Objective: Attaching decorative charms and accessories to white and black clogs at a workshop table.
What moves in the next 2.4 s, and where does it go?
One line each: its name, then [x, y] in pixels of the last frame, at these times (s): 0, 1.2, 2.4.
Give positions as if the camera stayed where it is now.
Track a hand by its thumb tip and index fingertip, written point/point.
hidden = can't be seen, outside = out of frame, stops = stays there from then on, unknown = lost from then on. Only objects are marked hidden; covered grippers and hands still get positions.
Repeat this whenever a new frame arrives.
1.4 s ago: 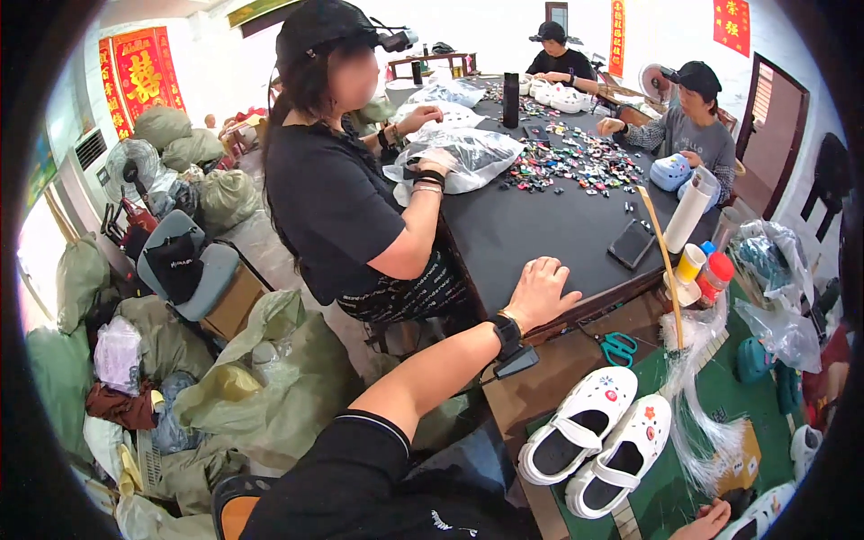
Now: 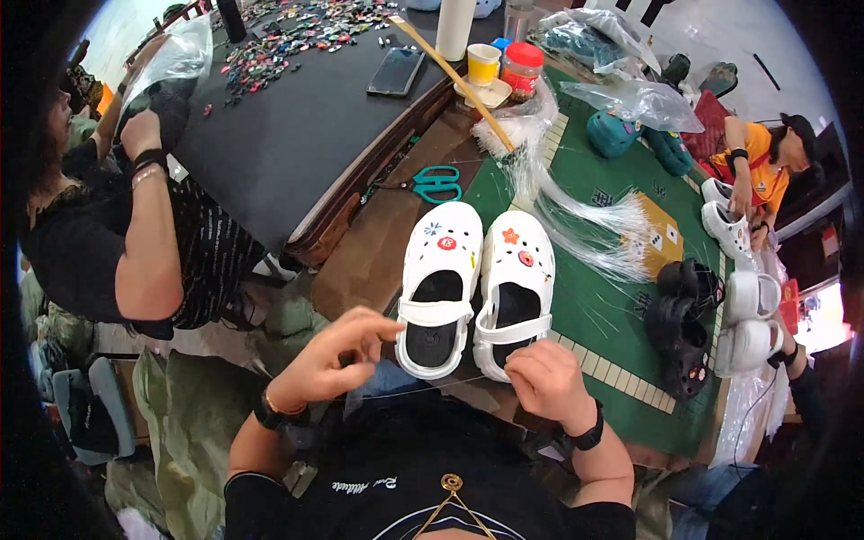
thin clear plastic tie string: [429, 385] [471, 346] hidden
left hand: [369, 365]/[395, 325] [455, 390]/[452, 417] [404, 258]/[412, 273]
right hand: [513, 372]/[514, 367] [521, 351]/[521, 347] [562, 287]/[563, 305]

